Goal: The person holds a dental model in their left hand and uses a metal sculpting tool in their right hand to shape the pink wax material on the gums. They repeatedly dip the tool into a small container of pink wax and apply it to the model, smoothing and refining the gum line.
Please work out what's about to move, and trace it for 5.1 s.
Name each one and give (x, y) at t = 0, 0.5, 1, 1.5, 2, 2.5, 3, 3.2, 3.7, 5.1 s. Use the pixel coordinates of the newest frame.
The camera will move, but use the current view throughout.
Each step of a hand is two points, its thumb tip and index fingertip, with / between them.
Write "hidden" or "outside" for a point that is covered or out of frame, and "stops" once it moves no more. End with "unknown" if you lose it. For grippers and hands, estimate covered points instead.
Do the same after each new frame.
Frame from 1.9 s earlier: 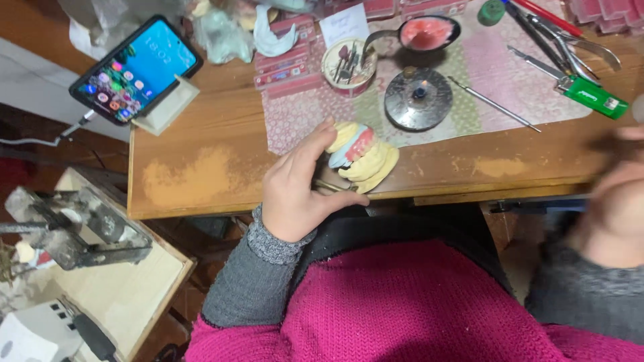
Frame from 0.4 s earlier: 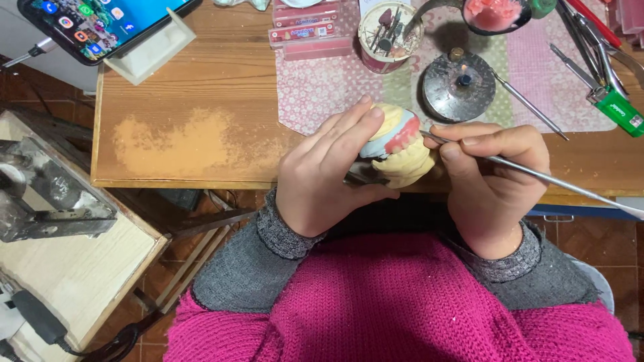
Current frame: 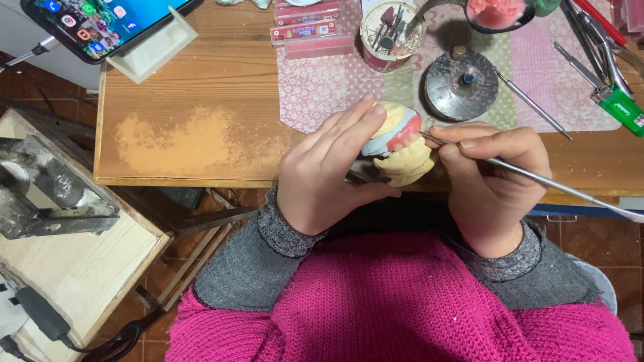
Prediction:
long metal sculpting tool: (533, 176) (534, 168) (541, 150) (543, 150) (542, 149) (543, 147) (545, 123) (545, 122) (545, 113) (543, 100)
right hand: (447, 145)/(476, 145) (449, 144)/(473, 144) (455, 139)/(478, 142) (452, 140)/(473, 145) (457, 137)/(472, 141) (458, 131)/(470, 142) (459, 131)/(477, 133) (457, 132)/(475, 130) (462, 125)/(480, 128) (461, 118)/(479, 117)

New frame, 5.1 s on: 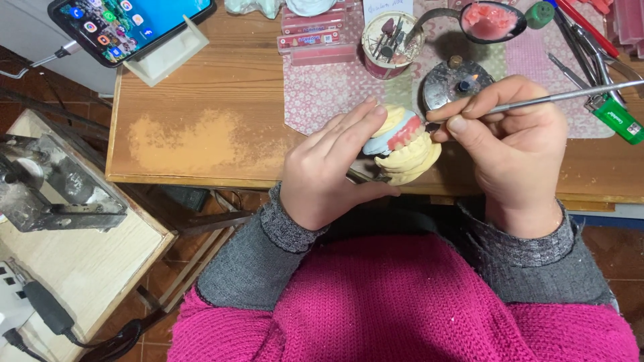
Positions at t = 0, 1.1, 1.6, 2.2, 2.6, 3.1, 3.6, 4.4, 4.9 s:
long metal sculpting tool: (536, 102) (532, 110) (533, 136) (531, 135) (529, 131) (528, 134) (532, 119) (531, 122) (579, 87)
right hand: (459, 119)/(476, 117) (459, 129)/(477, 120) (453, 130)/(474, 133) (450, 133)/(469, 137) (449, 132)/(468, 133) (453, 127)/(469, 128) (458, 122)/(477, 124) (453, 129)/(472, 131) (516, 88)/(542, 84)

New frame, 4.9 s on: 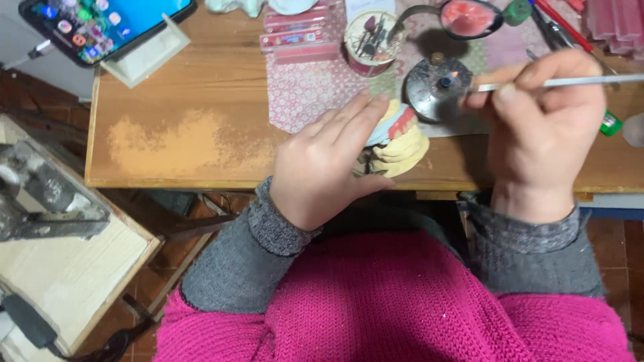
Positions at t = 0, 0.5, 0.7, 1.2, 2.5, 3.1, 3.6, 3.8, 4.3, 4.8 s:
long metal sculpting tool: (563, 81) outside outside (591, 45) (512, 158) (513, 165) (498, 191) (499, 183) stops
right hand: (504, 84)/(528, 79) (512, 3)/(514, 17) (511, 3)/(511, 12) (516, 54)/(535, 53) (426, 139)/(441, 142) (428, 142)/(439, 147) (421, 147)/(429, 152) (421, 141)/(433, 146) (423, 138)/(435, 144) (421, 136)/(437, 142)

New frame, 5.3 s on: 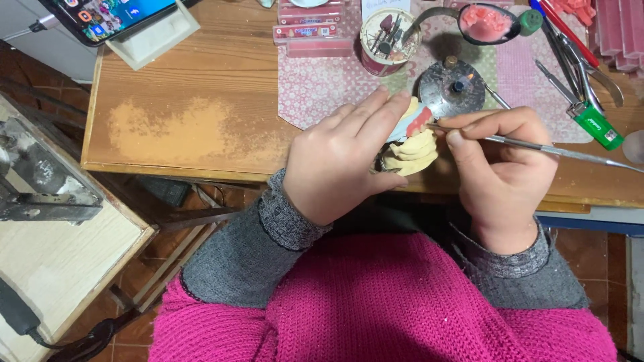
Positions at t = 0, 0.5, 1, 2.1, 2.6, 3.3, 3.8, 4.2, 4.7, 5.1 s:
long metal sculpting tool: (536, 147) (541, 158) (548, 117) (543, 120) (547, 128) (556, 121) outside outside outside (630, 41)
right hand: (457, 132)/(477, 133) (455, 133)/(475, 134) (469, 126)/(488, 123) (473, 138)/(487, 138) (469, 146)/(487, 143) (494, 136)/(505, 138) (565, 12)/(578, 11) (546, 4)/(552, 5) (549, 6)/(553, 3) (548, 44)/(567, 42)

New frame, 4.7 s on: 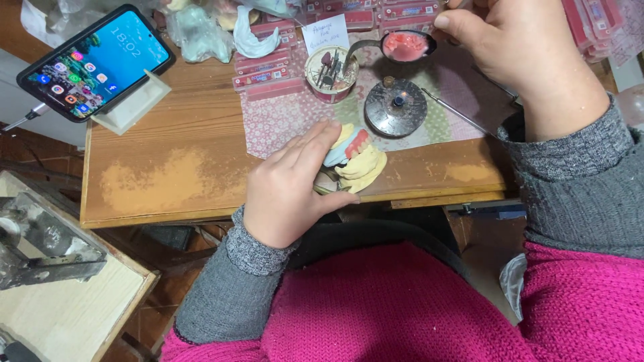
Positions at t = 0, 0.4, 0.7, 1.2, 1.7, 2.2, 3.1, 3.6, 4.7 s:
yellow dental model with pink wax gums: (354, 159) (355, 159) (357, 158) (358, 157) (356, 160) (355, 160) (342, 152) stops
long metal sculpting tool: (445, 12) (517, 37) (506, 85) (497, 88) (511, 12) (440, 22) (429, 193) (423, 200) (435, 185)
right hand: (445, 22)/(448, 19) (454, 52)/(467, 48) (439, 93)/(455, 87) (434, 96)/(447, 94) (465, 35)/(479, 28) (450, 10)/(444, 12) (368, 164)/(386, 165) (362, 164)/(377, 168) (372, 161)/(387, 163)

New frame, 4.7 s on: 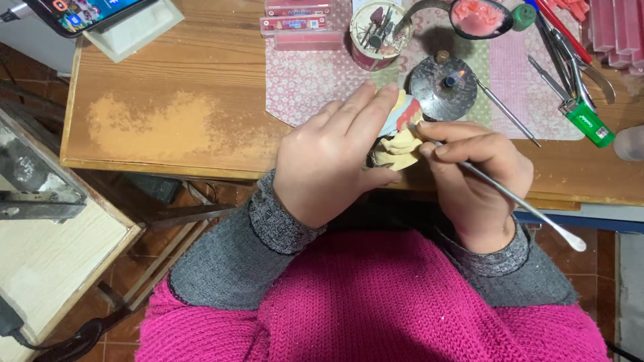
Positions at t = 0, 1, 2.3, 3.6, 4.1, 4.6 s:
long metal sculpting tool: (496, 186) (504, 183) (526, 159) (524, 172) (507, 184) (531, 129)
right hand: (424, 146)/(445, 152) (424, 138)/(445, 152) (434, 132)/(450, 142) (430, 133)/(451, 140) (425, 135)/(444, 143) (436, 124)/(459, 128)

